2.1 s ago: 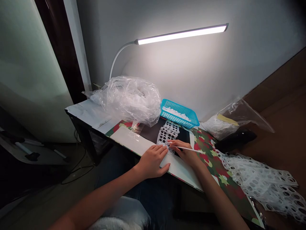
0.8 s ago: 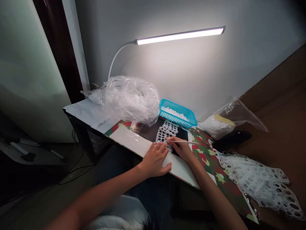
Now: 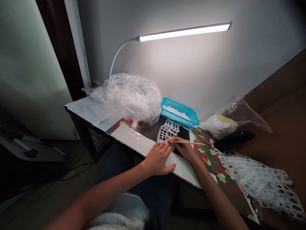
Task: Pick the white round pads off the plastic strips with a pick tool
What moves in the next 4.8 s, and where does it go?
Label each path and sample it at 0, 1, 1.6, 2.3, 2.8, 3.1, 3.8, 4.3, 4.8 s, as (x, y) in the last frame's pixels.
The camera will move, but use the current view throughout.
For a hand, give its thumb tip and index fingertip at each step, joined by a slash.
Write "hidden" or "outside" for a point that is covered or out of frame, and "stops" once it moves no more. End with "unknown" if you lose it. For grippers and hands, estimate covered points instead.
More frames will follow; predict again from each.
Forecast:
white pick tool: (187, 142) (184, 146) (193, 138) (213, 115) (191, 143) (192, 145) (192, 148) (191, 153) (192, 153)
right hand: (172, 142)/(170, 142) (173, 139)/(168, 139) (178, 134)/(176, 135) (194, 110)/(195, 113) (176, 142)/(173, 142) (177, 144)/(174, 144) (180, 139)/(176, 137) (176, 148)/(172, 146) (177, 149)/(172, 148)

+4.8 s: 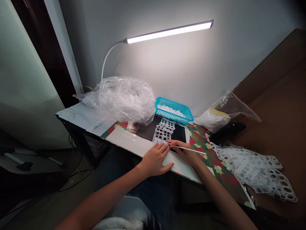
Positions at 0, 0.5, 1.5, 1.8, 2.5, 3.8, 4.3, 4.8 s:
white pick tool: (187, 149) (183, 152) (185, 145) (185, 142) (187, 143) (185, 146) stops
right hand: (174, 147)/(169, 146) (171, 145)/(165, 144) (173, 141)/(168, 140) (172, 141)/(169, 141) (172, 145)/(169, 144) (171, 142)/(167, 141) (171, 145)/(166, 145) (170, 146)/(166, 146)

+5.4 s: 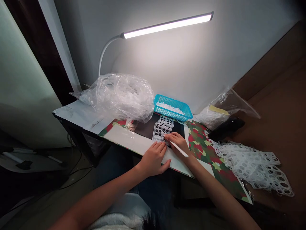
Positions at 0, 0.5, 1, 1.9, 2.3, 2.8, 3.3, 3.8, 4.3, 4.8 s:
white pick tool: (177, 148) (190, 135) (178, 137) (178, 138) (176, 137) (172, 139) (177, 134) (174, 138) stops
left hand: (170, 160)/(168, 147) (173, 160)/(170, 145) (169, 161)/(163, 142) (167, 159)/(164, 143) stops
right hand: (167, 139)/(163, 138) (173, 130)/(170, 128) (165, 136)/(161, 136) (165, 138)/(161, 137) (165, 138)/(161, 138) (165, 135)/(160, 136) (168, 130)/(164, 132) (163, 136)/(159, 137) stops

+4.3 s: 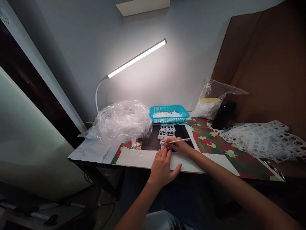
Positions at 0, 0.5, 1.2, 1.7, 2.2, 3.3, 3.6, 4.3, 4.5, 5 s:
white pick tool: (177, 141) (177, 140) (184, 134) (177, 145) (178, 144) (177, 139) (177, 139) (177, 139) (176, 139) (174, 144)
left hand: (181, 165)/(173, 151) (180, 165)/(172, 151) (180, 165)/(173, 150) (178, 170)/(170, 154) (181, 173)/(171, 153) (163, 148)/(161, 148) (162, 145)/(161, 147) stops
right hand: (166, 144)/(165, 147) (166, 145)/(165, 147) (172, 133)/(168, 133) (167, 147)/(163, 148) (166, 148)/(163, 149) (166, 144)/(164, 145) (166, 144)/(164, 146) (165, 145)/(164, 147) (164, 145)/(163, 146) (164, 145)/(162, 148)

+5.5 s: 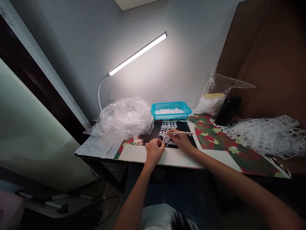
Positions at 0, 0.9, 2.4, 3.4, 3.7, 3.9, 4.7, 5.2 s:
left hand: (162, 144)/(162, 146) (164, 143)/(160, 142) (164, 144)/(159, 143) (164, 143)/(159, 142) (165, 141)/(159, 140) stops
right hand: (169, 132)/(166, 135) (167, 142)/(166, 143) (166, 141)/(166, 144) (166, 139)/(166, 142) (166, 140)/(167, 143) (166, 140)/(166, 143) (168, 135)/(167, 139) (170, 139)/(170, 141)

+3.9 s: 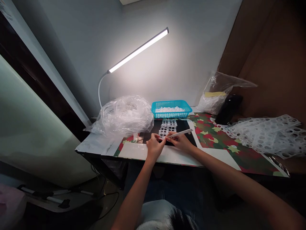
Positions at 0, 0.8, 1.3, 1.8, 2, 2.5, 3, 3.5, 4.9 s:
white pick tool: (179, 134) (180, 133) (182, 133) (186, 134) (184, 136) (184, 136) (183, 136) (182, 139) (183, 136)
right hand: (166, 138)/(166, 141) (168, 134)/(167, 137) (170, 137)/(170, 139) (172, 138)/(171, 140) (171, 140)/(170, 142) (171, 142)/(170, 142) (171, 142)/(170, 143) stops

